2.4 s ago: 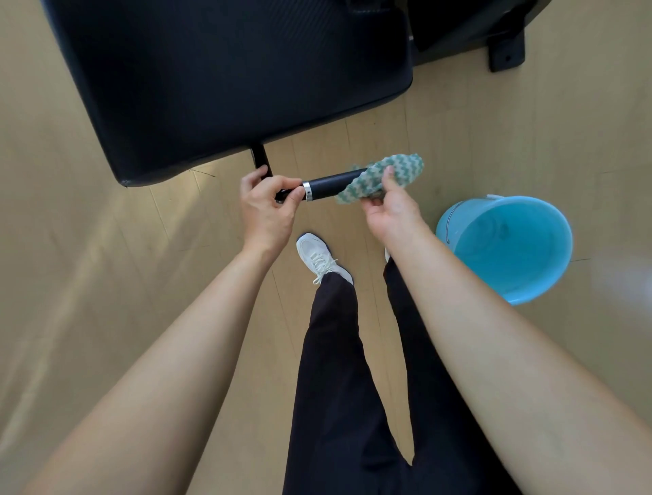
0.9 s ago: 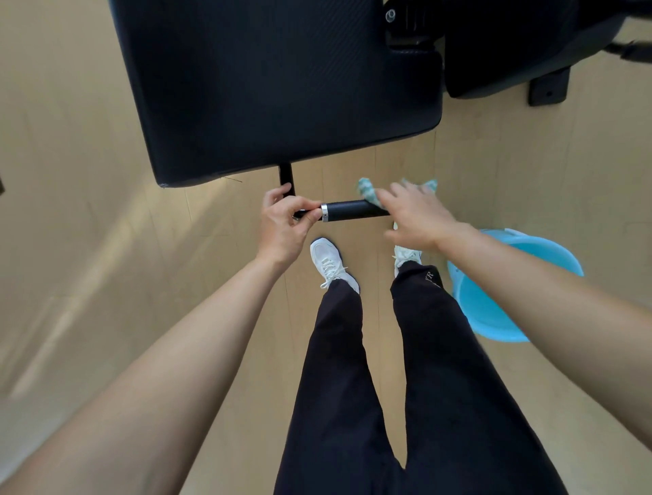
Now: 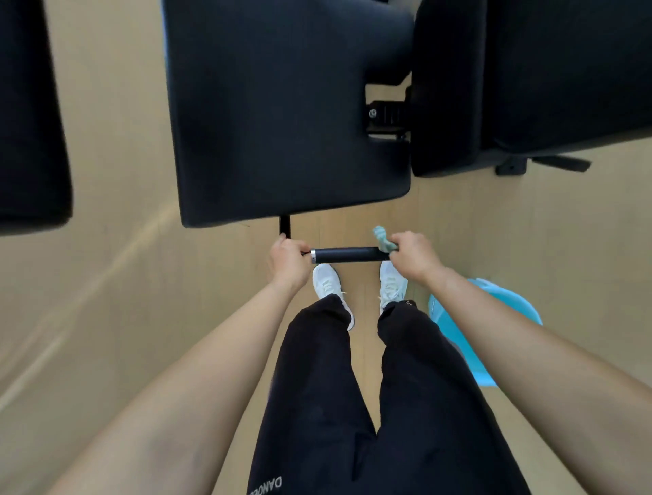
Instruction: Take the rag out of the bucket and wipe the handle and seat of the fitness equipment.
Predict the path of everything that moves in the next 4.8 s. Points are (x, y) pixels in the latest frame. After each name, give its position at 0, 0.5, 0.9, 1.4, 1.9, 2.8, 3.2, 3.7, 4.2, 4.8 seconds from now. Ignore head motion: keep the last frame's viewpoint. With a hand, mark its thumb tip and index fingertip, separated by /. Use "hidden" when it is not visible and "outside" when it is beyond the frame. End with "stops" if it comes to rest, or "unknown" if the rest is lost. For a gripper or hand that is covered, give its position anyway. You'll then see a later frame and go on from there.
green striped cleaning rag: (386, 241) (389, 121) outside outside outside outside outside outside outside outside
left hand: (308, 253)/(313, 249) (384, 138)/(380, 125) outside outside outside outside outside outside outside outside
right hand: (401, 255)/(390, 255) (403, 103)/(378, 121) outside outside outside outside outside outside outside outside

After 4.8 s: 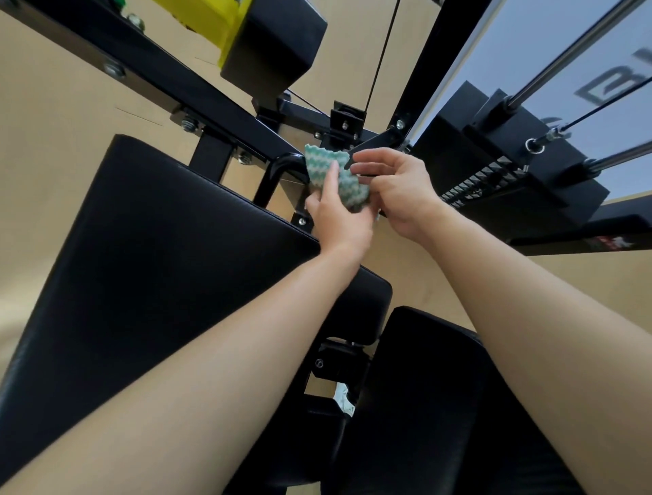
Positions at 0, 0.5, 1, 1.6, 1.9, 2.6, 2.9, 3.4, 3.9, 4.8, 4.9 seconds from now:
green striped cleaning rag: (337, 178) (329, 188) (373, 200) (393, 224) (378, 289) outside hidden hidden hidden hidden hidden
left hand: (374, 202)/(338, 162) (323, 209)/(316, 187) (370, 201)/(370, 200) (408, 225)/(407, 226) (362, 286)/(380, 278) outside unknown
right hand: (376, 191)/(355, 165) (392, 213)/(380, 192) (393, 215)/(382, 199) (414, 237)/(406, 211) (399, 300)/(407, 299) outside unknown

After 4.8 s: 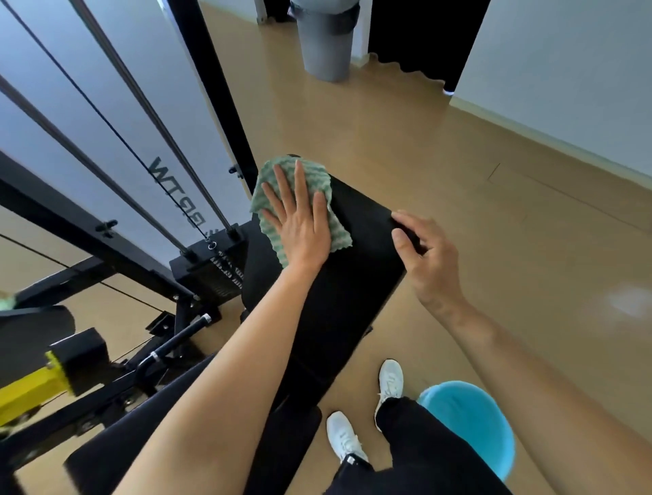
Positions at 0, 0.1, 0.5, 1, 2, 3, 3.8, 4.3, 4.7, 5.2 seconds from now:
green striped cleaning rag: (298, 209) (314, 218) (330, 220) (349, 221) (289, 213) (292, 188) (361, 238) (364, 256) (320, 264) (271, 227)
left hand: (316, 191)/(295, 166) (344, 217)/(325, 186) (361, 218)/(356, 187) (387, 224)/(390, 211) (322, 213)/(289, 188) (335, 189)/(342, 187) (310, 236)/(298, 201) (298, 256)/(293, 225) (341, 274)/(315, 243) (274, 201)/(251, 195)
right hand: (396, 232)/(392, 216) (398, 232)/(395, 216) (400, 227)/(393, 215) (414, 232)/(399, 222) (352, 202)/(348, 190) (357, 193)/(351, 183) (360, 245)/(383, 197) (347, 288)/(349, 228) (333, 246)/(307, 214) (345, 237)/(338, 201)

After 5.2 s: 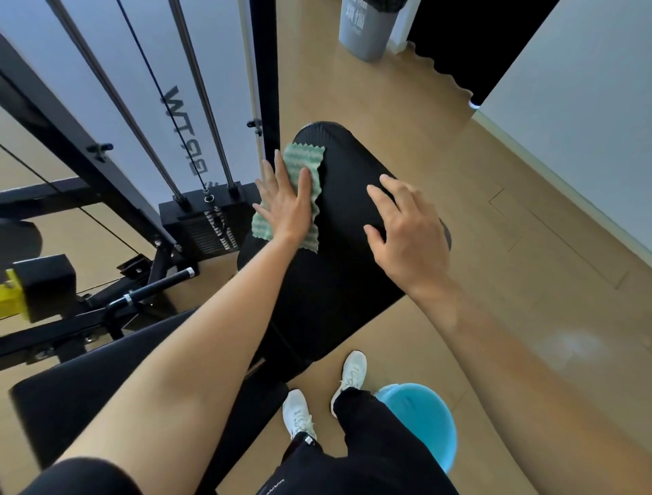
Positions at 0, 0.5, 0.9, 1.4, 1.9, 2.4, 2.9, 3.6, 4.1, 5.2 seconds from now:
green striped cleaning rag: (293, 196) (307, 253) (317, 297) (323, 279) (299, 320) (301, 315) (327, 294) (306, 300) (269, 293) (247, 292)
left hand: (306, 169)/(279, 155) (336, 253)/(302, 214) (348, 298)/(309, 266) (365, 301)/(336, 259) (324, 306)/(285, 303) (339, 312)/(295, 291) (378, 308)/(334, 270) (353, 313)/(307, 281) (273, 261)/(248, 265) (249, 274)/(237, 274)
right hand: (375, 226)/(380, 186) (384, 237)/(408, 192) (387, 287)/(399, 280) (390, 287)/(394, 281) (365, 310)/(375, 297) (366, 311)/(375, 299) (384, 306)/(371, 300) (381, 310)/(369, 302) (328, 330)/(350, 317) (320, 339)/(334, 330)

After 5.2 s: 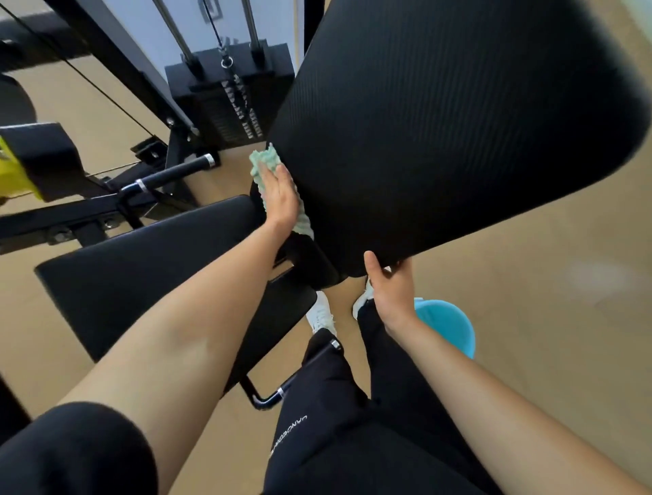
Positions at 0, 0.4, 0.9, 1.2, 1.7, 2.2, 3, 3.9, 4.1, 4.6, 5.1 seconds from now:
green striped cleaning rag: (278, 189) (277, 219) (272, 208) (264, 188) (313, 271) (275, 229) (310, 266) (262, 192) (262, 181) (308, 86) (304, 105)
left hand: (281, 166)/(266, 165) (292, 205)/(268, 201) (279, 194)/(268, 193) (262, 178)/(251, 174) (310, 263)/(311, 274) (255, 207)/(258, 213) (328, 263)/(302, 248) (268, 142)/(285, 150) (271, 141)/(279, 131) (330, 96)/(298, 55) (318, 66)/(318, 60)
right hand: (367, 255)/(383, 246) (356, 255)/(370, 253) (353, 258)/(366, 255) (346, 261)/(362, 260) (332, 272)/(339, 269) (335, 271)/(344, 269) (341, 275)/(338, 269) (335, 274)/(344, 269) (350, 266)/(357, 265) (379, 259)/(384, 247) (379, 253)/(388, 241)

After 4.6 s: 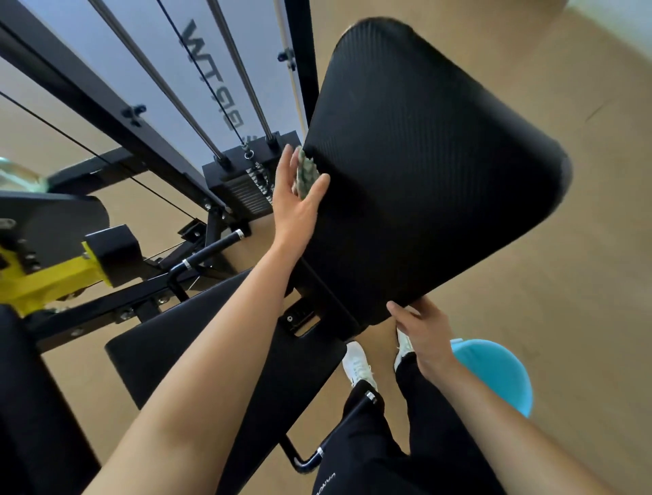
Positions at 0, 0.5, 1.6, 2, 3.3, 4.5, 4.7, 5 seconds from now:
green striped cleaning rag: (305, 175) (305, 188) (424, 85) (522, 160) (449, 273) (379, 324) (387, 323) (346, 332)
left hand: (322, 180)/(295, 154) (311, 160)/(312, 153) (513, 93)/(511, 108) (553, 147)/(587, 68) (424, 241)/(399, 185) (371, 340)/(373, 339) (383, 337)/(382, 335) (346, 346)/(342, 346)
right hand: (388, 305)/(392, 293) (387, 300)/(395, 287) (437, 279)/(450, 261) (617, 224)/(638, 184) (433, 269)/(457, 245) (382, 326)/(372, 323) (391, 325)/(384, 318) (355, 334)/(360, 326)

